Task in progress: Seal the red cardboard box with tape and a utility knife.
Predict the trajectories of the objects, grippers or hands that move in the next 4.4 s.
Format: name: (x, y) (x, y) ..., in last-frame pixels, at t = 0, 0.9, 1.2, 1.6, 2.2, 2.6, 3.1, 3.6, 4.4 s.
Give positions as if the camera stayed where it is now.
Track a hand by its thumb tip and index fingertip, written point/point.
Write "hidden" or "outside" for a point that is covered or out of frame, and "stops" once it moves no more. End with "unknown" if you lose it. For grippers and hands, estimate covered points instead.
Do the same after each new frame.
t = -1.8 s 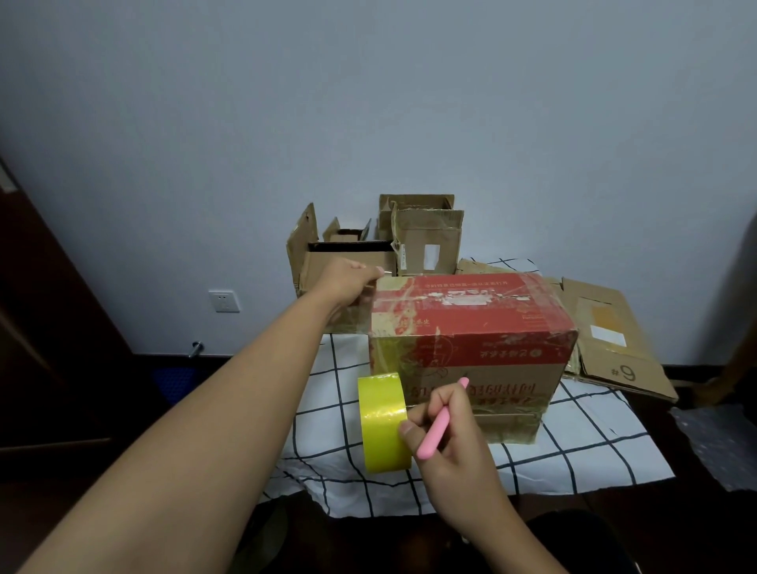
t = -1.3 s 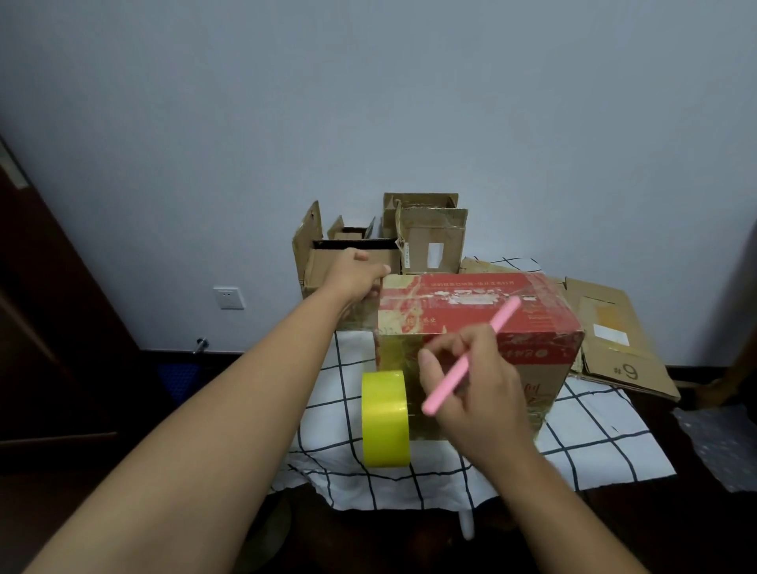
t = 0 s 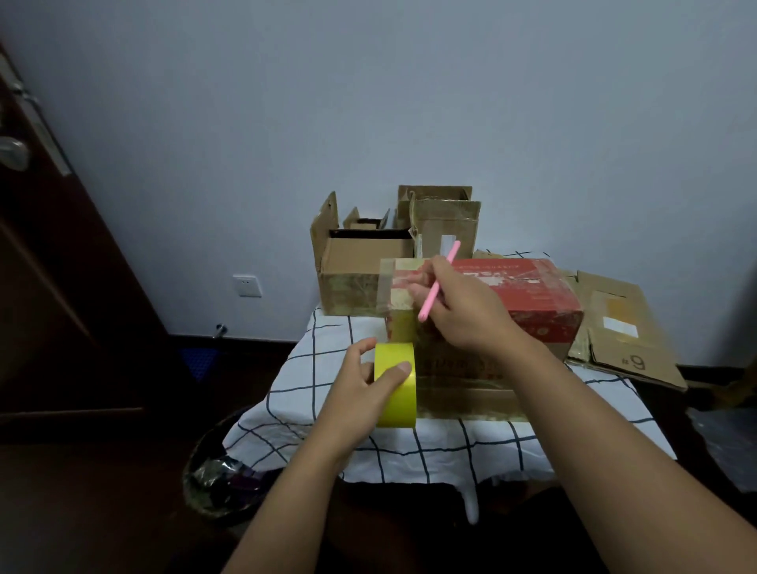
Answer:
yellow tape roll: (395, 385) (389, 389) (391, 390) (395, 391) (394, 389) (390, 396) (379, 418) (335, 416) (327, 403)
pink utility knife: (439, 282) (470, 322) (459, 324) (463, 335) (453, 329) (492, 330) (430, 352) (387, 353) (395, 325)
left hand: (406, 358)/(386, 340) (406, 356)/(378, 333) (404, 354)/(376, 331) (399, 347)/(387, 331) (385, 330)/(394, 338) (382, 340)/(390, 348) (370, 362)/(378, 371) (366, 363)/(356, 353) (344, 348)/(345, 323)
right hand: (411, 286)/(422, 286) (437, 321)/(440, 329) (433, 310)/(435, 333) (440, 318)/(435, 337) (426, 315)/(427, 331) (465, 302)/(454, 315) (394, 377)/(407, 358) (360, 376)/(359, 361) (356, 351)/(364, 334)

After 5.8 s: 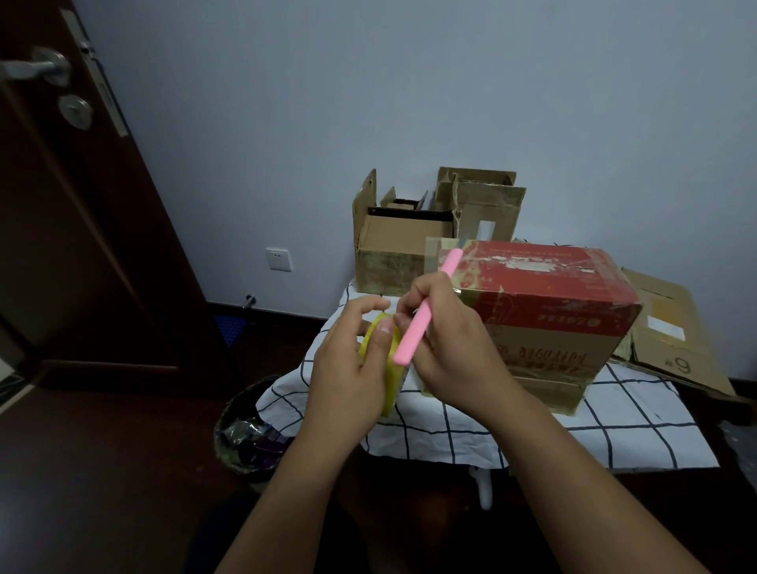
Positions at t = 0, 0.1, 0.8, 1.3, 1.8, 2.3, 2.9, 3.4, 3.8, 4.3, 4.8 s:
yellow tape roll: (384, 363) (379, 364) (333, 314) (344, 331) (361, 325) stops
pink utility knife: (428, 305) (423, 304) (499, 266) (524, 263) (525, 273) (523, 277) (522, 275) (522, 277) (522, 276) (519, 264) (521, 266)
left hand: (385, 314)/(395, 309) (385, 316)/(393, 319) (356, 325)/(361, 315) (366, 349)/(374, 327) (450, 284)/(434, 283) (453, 300)/(442, 271) (430, 286)/(436, 266) (439, 299)/(433, 275) (435, 294)/(438, 289) (481, 273)/(438, 238) (473, 248)/(431, 229)
right hand: (398, 320)/(408, 308) (392, 323)/(404, 309) (449, 280)/(467, 260) (477, 276)/(497, 261) (487, 287)/(505, 280) (479, 300)/(501, 281) (479, 298)/(501, 282) (483, 295)/(502, 280) (482, 295)/(501, 281) (480, 277)/(501, 265) (492, 280)/(504, 269)

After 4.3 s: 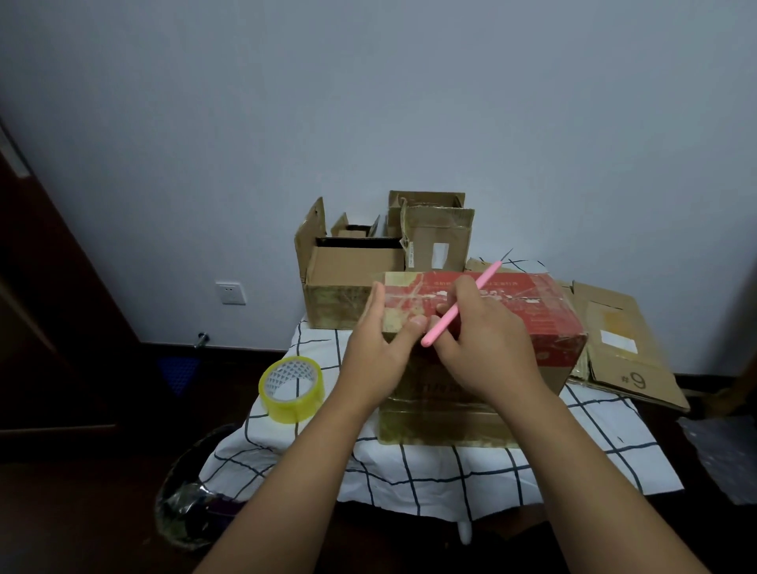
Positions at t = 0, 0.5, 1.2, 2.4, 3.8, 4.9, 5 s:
pink utility knife: (464, 302) (467, 304) (469, 308) (470, 309) (662, 296) (755, 252) outside
red and brown cardboard box: (479, 356) (475, 354) (476, 352) (477, 354) (515, 311) (533, 161) (559, 155)
left hand: (426, 314)/(381, 275) (417, 286)/(375, 264) (396, 279)/(394, 265) (405, 300)/(366, 268) (390, 264)/(408, 262) (389, 249)/(351, 198) (423, 245)/(380, 169)
right hand: (426, 318)/(445, 305) (438, 319)/(449, 308) (443, 323)/(451, 312) (442, 322)/(452, 312) (630, 282)/(642, 291) (645, 241)/(708, 230) (665, 210)/(726, 209)

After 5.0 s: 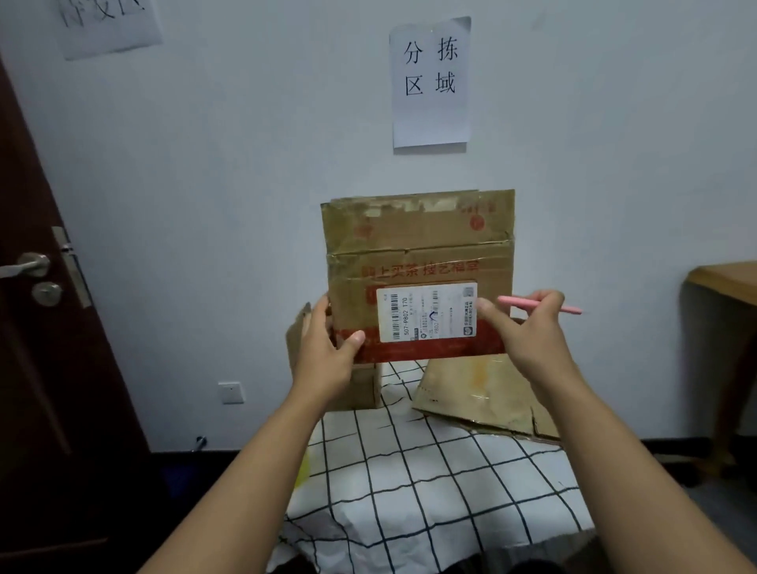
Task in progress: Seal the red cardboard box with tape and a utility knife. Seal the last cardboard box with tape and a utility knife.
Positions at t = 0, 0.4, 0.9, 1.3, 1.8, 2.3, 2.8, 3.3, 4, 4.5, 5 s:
pink utility knife: (539, 305) (558, 292) (551, 318) (533, 324) (526, 331) (515, 330) (522, 345) (589, 393) (586, 366) (573, 353) (568, 342)
red and brown cardboard box: (420, 277) (480, 253) (479, 276) (474, 292) (470, 295) (466, 294) (447, 273) stops
brown cardboard box with orange tape strips: (497, 399) (497, 399) (497, 399) (497, 399) (495, 398) (502, 400) (510, 398) (492, 436) (434, 355) (441, 352) (463, 376)
left hand: (362, 329)/(335, 288) (448, 311)/(428, 279) (468, 334)/(451, 312) (466, 336)/(447, 321) (456, 361)/(437, 352) (460, 366)/(437, 359) (449, 376)/(444, 369) (408, 405)/(406, 391) (352, 334)/(350, 322) (357, 335)/(354, 327) (384, 375)/(361, 356)
right hand: (481, 300)/(522, 296) (512, 291)/(545, 288) (516, 316)/(541, 314) (504, 325)/(524, 321) (494, 334)/(514, 327) (479, 333)/(504, 325) (496, 352)/(509, 346) (541, 396)/(577, 396) (553, 350)/(572, 359) (557, 340)/(557, 349) (541, 356)/(537, 365)

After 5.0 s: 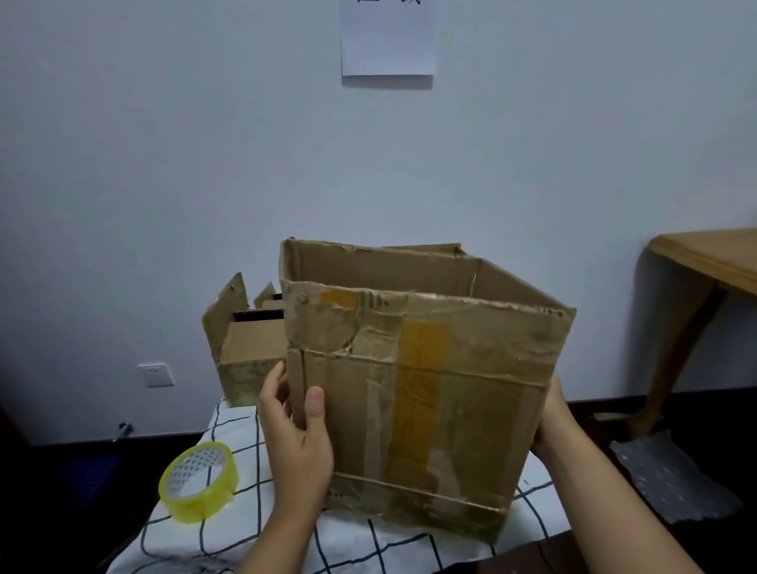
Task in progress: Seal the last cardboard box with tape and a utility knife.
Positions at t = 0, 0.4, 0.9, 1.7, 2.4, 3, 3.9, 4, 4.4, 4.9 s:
pink utility knife: (550, 335) (548, 326) (545, 312) (514, 330) (535, 346) (516, 340) (498, 342) (513, 338) (583, 334) (573, 321)
brown cardboard box with orange tape strips: (420, 388) (395, 380) (381, 397) (385, 399) (385, 399) (381, 401) (385, 413) (386, 411) (425, 370) (410, 402)
left hand: (313, 388)/(283, 359) (293, 408)/(269, 381) (287, 372)/(251, 334) (297, 347)/(308, 367) (302, 334)/(309, 374) (314, 355)/(281, 296) (372, 411)/(340, 333) (374, 410)/(340, 328) (420, 437)/(375, 318) (390, 418)/(331, 312)
right hand: (515, 348)/(511, 362) (512, 297)/(502, 319) (505, 290)/(529, 309) (458, 329)/(497, 320) (483, 337)/(511, 340) (468, 346)/(495, 337) (454, 350)/(480, 347) (458, 347)/(490, 337) (525, 317)/(557, 325) (530, 305)/(545, 314)

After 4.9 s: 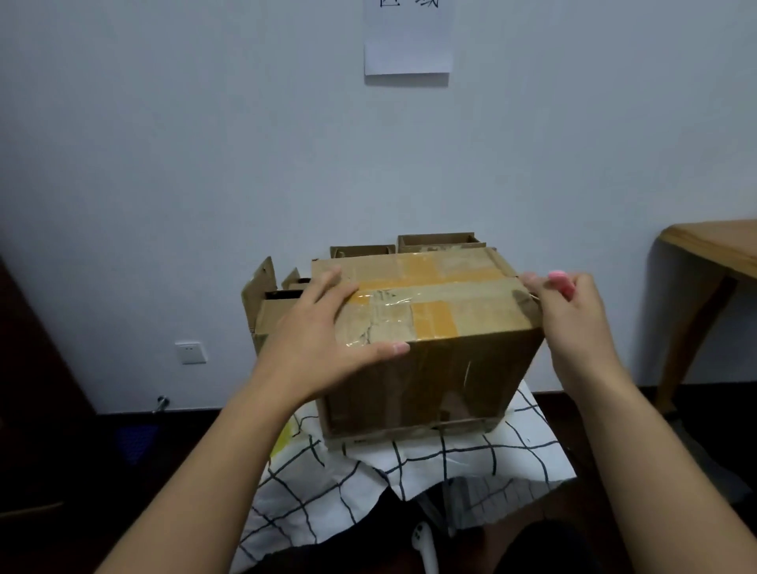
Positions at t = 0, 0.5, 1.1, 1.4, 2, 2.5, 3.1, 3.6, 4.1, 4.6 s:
pink utility knife: (562, 283) (557, 290) (433, 442) (436, 460) (519, 370) (590, 276) (557, 258) (510, 272) (462, 276) (467, 273)
brown cardboard box with orange tape strips: (423, 341) (395, 324) (384, 356) (377, 351) (387, 281) (452, 281) (436, 305) (421, 338) (418, 345) (418, 344)
white checkered tablecloth: (402, 465) (402, 465) (383, 474) (384, 470) (392, 441) stops
left hand: (407, 348)/(359, 274) (375, 303)/(329, 250) (376, 315)/(326, 281) (366, 308)/(315, 280) (371, 256)/(318, 212) (417, 285)/(406, 256) (389, 267)/(395, 250) (369, 284)/(373, 273) (370, 294)/(373, 285) (408, 311)/(396, 290)
right hand: (526, 270)/(539, 278) (521, 269)/(546, 283) (410, 457)/(419, 444) (414, 471)/(421, 454) (490, 362)/(502, 364) (541, 266)/(571, 267) (513, 245)/(539, 250) (474, 276)/(493, 270) (433, 294)/(447, 280) (434, 295)/(449, 279)

